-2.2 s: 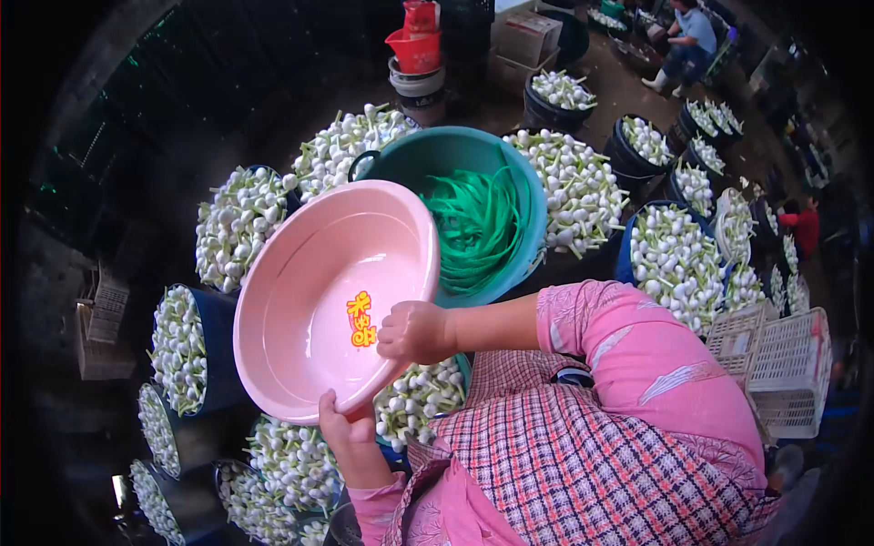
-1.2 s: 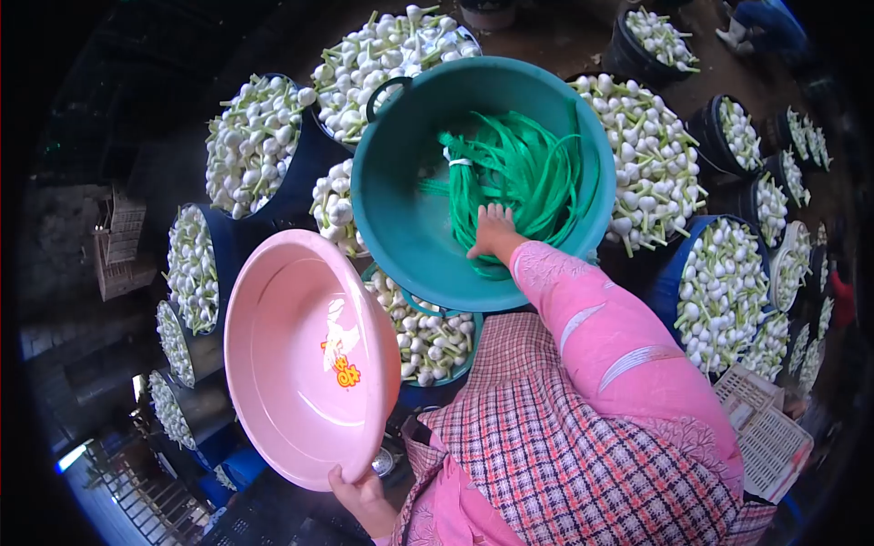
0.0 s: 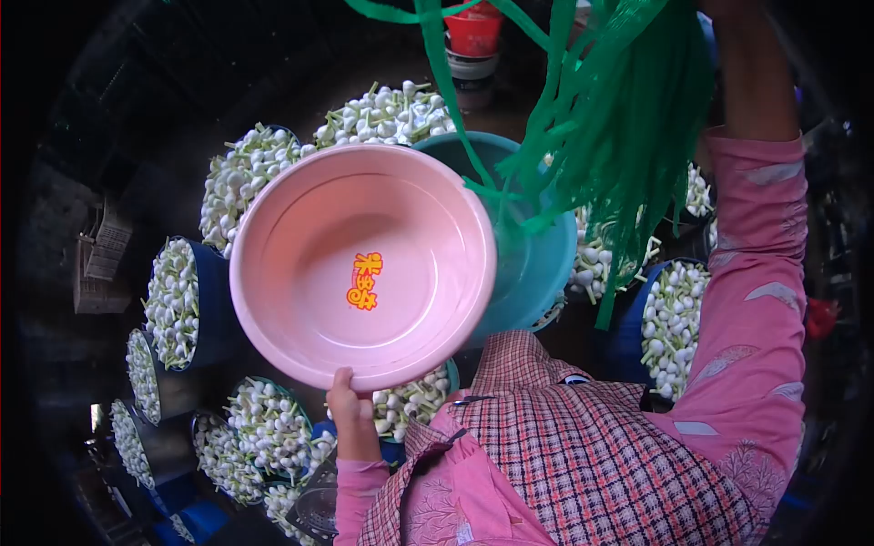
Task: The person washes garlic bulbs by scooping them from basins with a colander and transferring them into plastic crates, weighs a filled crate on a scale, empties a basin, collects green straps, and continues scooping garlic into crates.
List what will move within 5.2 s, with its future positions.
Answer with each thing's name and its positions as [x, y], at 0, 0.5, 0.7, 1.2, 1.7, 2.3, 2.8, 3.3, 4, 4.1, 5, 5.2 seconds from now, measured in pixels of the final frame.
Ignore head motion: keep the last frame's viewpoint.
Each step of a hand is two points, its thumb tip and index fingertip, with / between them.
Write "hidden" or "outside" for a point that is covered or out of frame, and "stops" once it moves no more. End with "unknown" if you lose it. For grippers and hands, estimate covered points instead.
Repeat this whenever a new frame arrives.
pink plastic basin: [362, 266] [390, 282] [390, 282] [445, 242] [457, 211] [469, 223] [484, 224] [501, 224] [461, 221] [461, 220] [440, 218] [440, 218]
bundle of green mesh straps: [615, 116] [420, 179] [450, 266] [446, 261] [454, 251] [457, 257] [511, 263] [533, 256] [484, 239] [484, 238] [450, 263] [450, 263]
teal basin with handles: [512, 239] [512, 239] [512, 239] [458, 248] [467, 209] [480, 226] [507, 231] [531, 232] [484, 217] [483, 216] [439, 200] [439, 200]
left hand: [349, 367]/[346, 356] [384, 348]/[362, 345] [382, 409]/[379, 405] [374, 339]/[373, 337] [370, 234]/[362, 229] [376, 275]/[370, 272] [430, 278]/[419, 274] [453, 279]/[441, 275] [454, 297]/[437, 309] [454, 298]/[439, 307] [422, 541]/[422, 537] outside/[430, 544]
right hand: outside [448, 210]/[450, 181] [477, 277]/[481, 250] [551, 239]/[574, 230] [565, 234]/[573, 235] [561, 249]/[565, 243] [637, 259]/[635, 255] [656, 236]/[656, 235] [566, 165]/[577, 159] [573, 177]/[585, 167] [429, 396]/[427, 385] [410, 386]/[409, 377]

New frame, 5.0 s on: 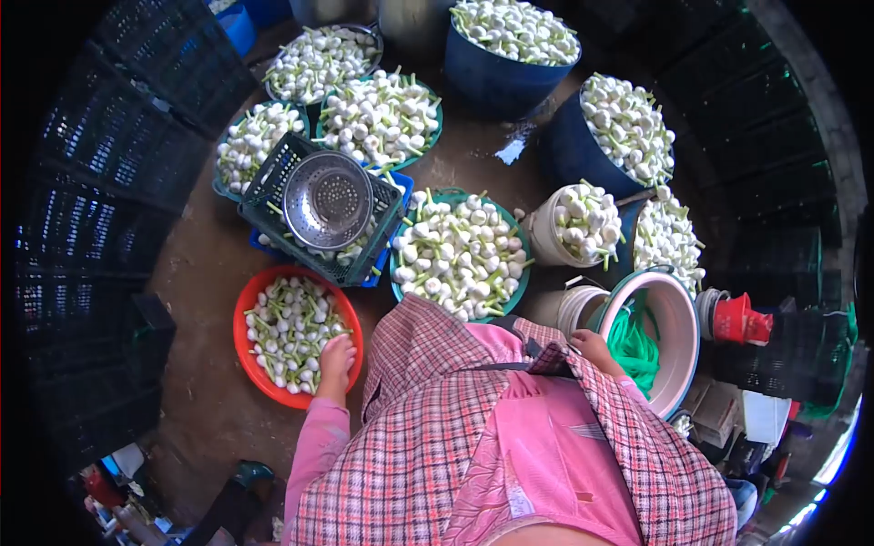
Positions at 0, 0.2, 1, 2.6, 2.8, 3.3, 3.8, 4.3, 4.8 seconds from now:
steel colander: [328, 201] [328, 201] [328, 201] [328, 201] [327, 200] [331, 202] [256, 322] [286, 299] [312, 322]
left hand: [345, 337]/[346, 335] [331, 347]/[332, 345] [376, 381]/[375, 377] [268, 440]/[266, 435] [273, 409]/[273, 404] [293, 393]/[297, 391] [286, 386]/[296, 385] [287, 386]/[288, 376] [272, 355]/[275, 352]
right hand: [573, 342]/[573, 336] [581, 325]/[579, 320] [562, 283]/[559, 279] [366, 238]/[368, 236] [341, 200]/[361, 190] [346, 203]/[347, 201] [250, 316]/[239, 320] [278, 312]/[267, 308] [295, 321]/[295, 320]

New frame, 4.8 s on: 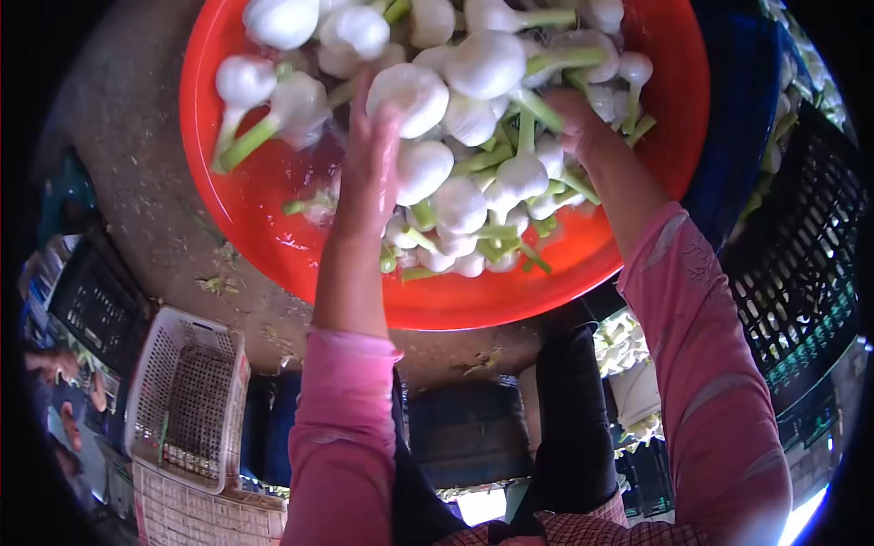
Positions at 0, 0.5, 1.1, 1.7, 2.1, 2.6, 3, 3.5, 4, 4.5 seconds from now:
steel colander: [492, 109] [466, 127] [564, 453] hidden hidden hidden [541, 10] [539, 118] [458, 129] [640, 303]
pile of garlic bulbs: [457, 102] [457, 118] [517, 370] [793, 425] [830, 308] [830, 308] hidden hidden hidden hidden
pile of garlic bulbs: hidden hidden hidden hidden hidden hidden [487, 153] [448, 152] [429, 121] [525, 246]
left hand: [375, 104]/[372, 79] [319, 124]/[343, 103] [195, 537]/[350, 200] unknown
right hand: [524, 99]/[519, 95] [570, 170]/[562, 162] [635, 468]/[630, 435] [774, 513]/[775, 513] unknown

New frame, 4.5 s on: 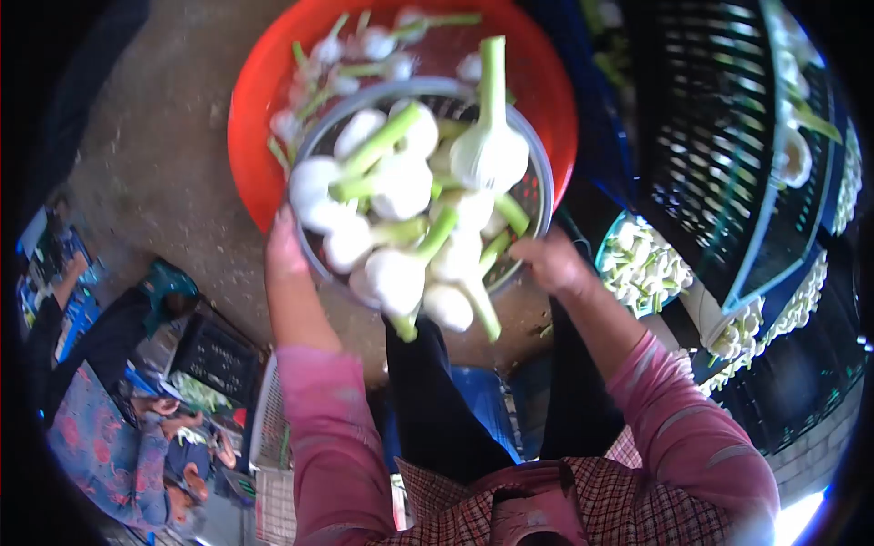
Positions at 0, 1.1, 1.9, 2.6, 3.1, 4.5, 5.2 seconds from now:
steel colander: [421, 194] [828, 250] [788, 312] [770, 285] [695, 282] stops
dark green plastic crate: [731, 150] [731, 150] [731, 150] [731, 150] [739, 105] [235, 315] [255, 311]
pile of garlic bulbs: [410, 198] [743, 93] [743, 93] [743, 93] [749, 101] [221, 342] [236, 331]
right hand: [516, 252]/[501, 231] [811, 414]/[820, 418] [794, 392]/[794, 363] [778, 348]/[777, 334] [798, 259]/[782, 248] [151, 327]/[151, 311] [413, 253]/[418, 256]

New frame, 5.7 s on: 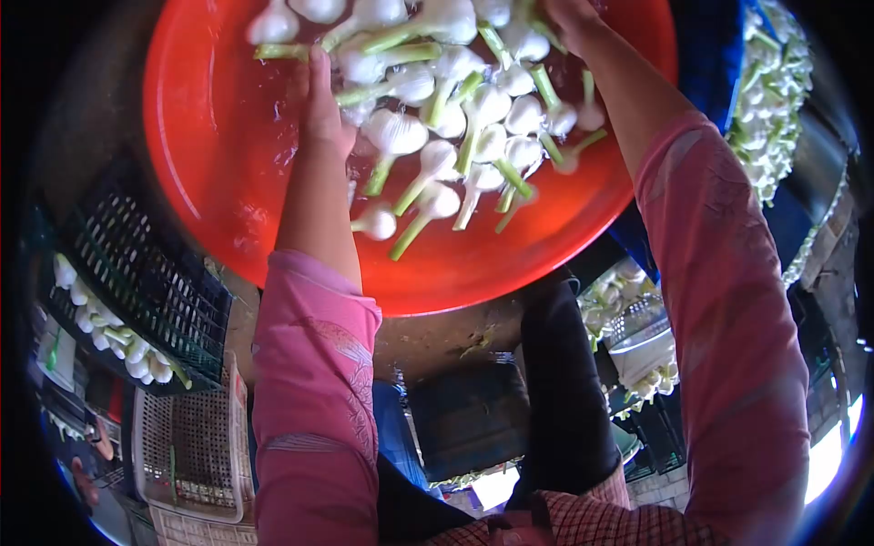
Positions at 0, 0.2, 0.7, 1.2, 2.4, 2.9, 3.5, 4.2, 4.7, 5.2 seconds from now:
handful of garlic bulbs: [430, 55] [415, 48] [371, 241] [112, 380] hidden hidden hidden hidden hidden hidden
left hand: [317, 52]/[335, 48] outside [230, 241]/[286, 192] [96, 416]/[104, 390] unknown
right hand: outside outside [404, 179]/[374, 152] [82, 397]/[87, 362] [539, 510]/[537, 506] [603, 475]/[600, 469] [640, 502]/[638, 496] [595, 537]/[592, 537] [563, 488]/[555, 493] unknown

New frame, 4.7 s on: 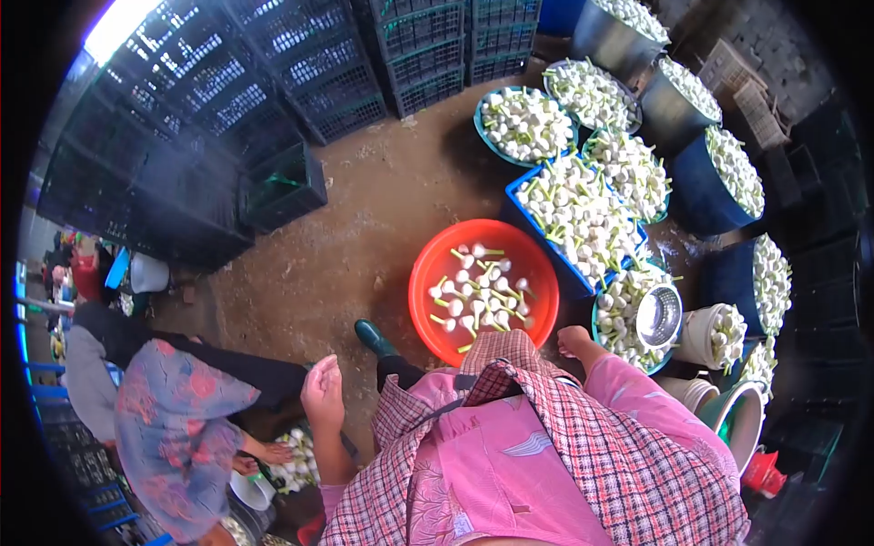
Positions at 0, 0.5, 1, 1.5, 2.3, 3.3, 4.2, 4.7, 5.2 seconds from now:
left hand: [335, 372]/[332, 360] [220, 232]/[225, 227] [288, 21]/[293, 20] outside outside outside [353, 88]/[355, 93] [322, 81]/[325, 86] [251, 241]/[253, 243]
right hand: [557, 346]/[557, 351] [422, 283]/[424, 283] [467, 222]/[470, 226] [489, 71]/[491, 73] [454, 121]/[448, 125] [509, 80]/[509, 84] [493, 56]/[495, 62] [438, 64]/[438, 68] [297, 148]/[301, 151]

